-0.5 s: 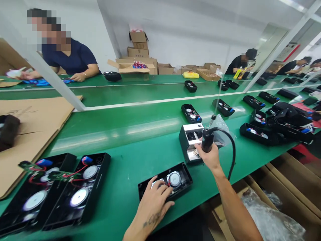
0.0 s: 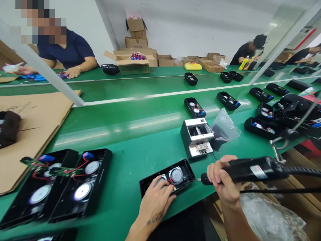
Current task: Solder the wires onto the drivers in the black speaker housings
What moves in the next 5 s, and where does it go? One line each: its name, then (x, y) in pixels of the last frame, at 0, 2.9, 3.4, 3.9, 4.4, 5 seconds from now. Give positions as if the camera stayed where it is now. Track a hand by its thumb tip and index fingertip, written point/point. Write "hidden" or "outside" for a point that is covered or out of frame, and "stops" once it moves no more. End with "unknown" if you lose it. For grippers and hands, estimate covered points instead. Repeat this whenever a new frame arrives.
black electric screwdriver: (241, 171) (209, 149) stops
black speaker housing: (168, 182) (152, 111) stops
black speaker housing: (84, 184) (84, 184) (83, 187) (147, 191) (160, 188) (162, 185)
left hand: (173, 192)/(174, 191) (155, 128)/(153, 124) (88, 209)/(89, 195) (165, 207)/(173, 193) (140, 199)/(141, 200) (145, 201)/(153, 193)

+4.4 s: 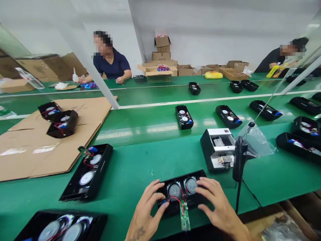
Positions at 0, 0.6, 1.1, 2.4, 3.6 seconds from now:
black speaker housing: (182, 193) (184, 190) (185, 188) (185, 179) (182, 173)
left hand: (164, 200)/(165, 200) (167, 203)/(175, 197) (177, 209)/(177, 201) (178, 195)/(170, 188) (175, 183)/(168, 180)
right hand: (203, 201)/(195, 190) (187, 195)/(178, 199) (191, 201)/(183, 207) (179, 190)/(175, 180) (237, 162)/(251, 153)

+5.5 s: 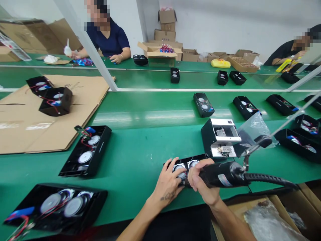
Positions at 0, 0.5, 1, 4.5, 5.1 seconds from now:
black electric screwdriver: hidden hidden (254, 178) (237, 150) (237, 150)
black speaker housing: (186, 171) (188, 170) (187, 174) (186, 101) (182, 99)
black speaker housing: (87, 151) (87, 151) (87, 151) (87, 151) (118, 155)
left hand: (185, 186)/(183, 182) (184, 182)/(184, 181) (179, 189)/(176, 184) (179, 114)/(178, 113) (118, 177)/(124, 162)

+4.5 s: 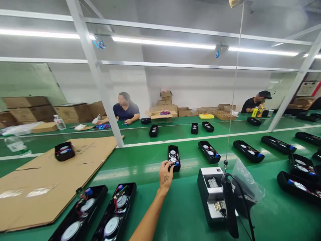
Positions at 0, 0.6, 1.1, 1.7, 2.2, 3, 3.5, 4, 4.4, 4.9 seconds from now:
black speaker housing: (174, 158) (183, 156) stops
black speaker housing: (115, 214) (113, 221) outside (172, 239) outside outside (178, 240) (185, 239) (181, 236) (181, 233)
left hand: (175, 166)/(174, 164) outside/(115, 234) outside outside outside outside unknown

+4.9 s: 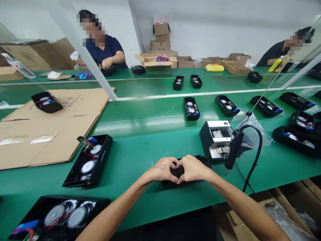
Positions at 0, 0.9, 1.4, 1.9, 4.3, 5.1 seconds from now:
black electric screwdriver: (234, 149) (234, 148) (265, 161) (239, 148) hidden (259, 177)
black speaker housing: (186, 169) (188, 179) (188, 180) (191, 176) stops
left hand: (180, 184)/(173, 177) (183, 198)/(178, 193) (180, 198)/(176, 193) (183, 193)/(179, 190) (182, 194)/(178, 191) (193, 188)/(193, 188)
right hand: (179, 184)/(177, 173) (227, 152)/(239, 143) (241, 153)/(249, 152) (225, 147)/(231, 146) unknown

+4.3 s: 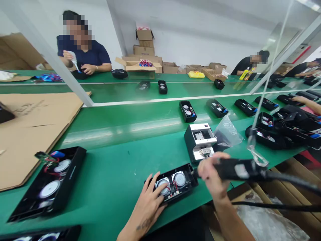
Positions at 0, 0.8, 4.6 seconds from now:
black electric screwdriver: hidden (231, 173) (214, 153)
black speaker housing: (172, 185) (174, 182) (165, 117)
black speaker housing: (51, 183) (51, 183) (123, 184)
left hand: (168, 202)/(164, 201) (179, 194)/(179, 194) (95, 201)/(104, 190)

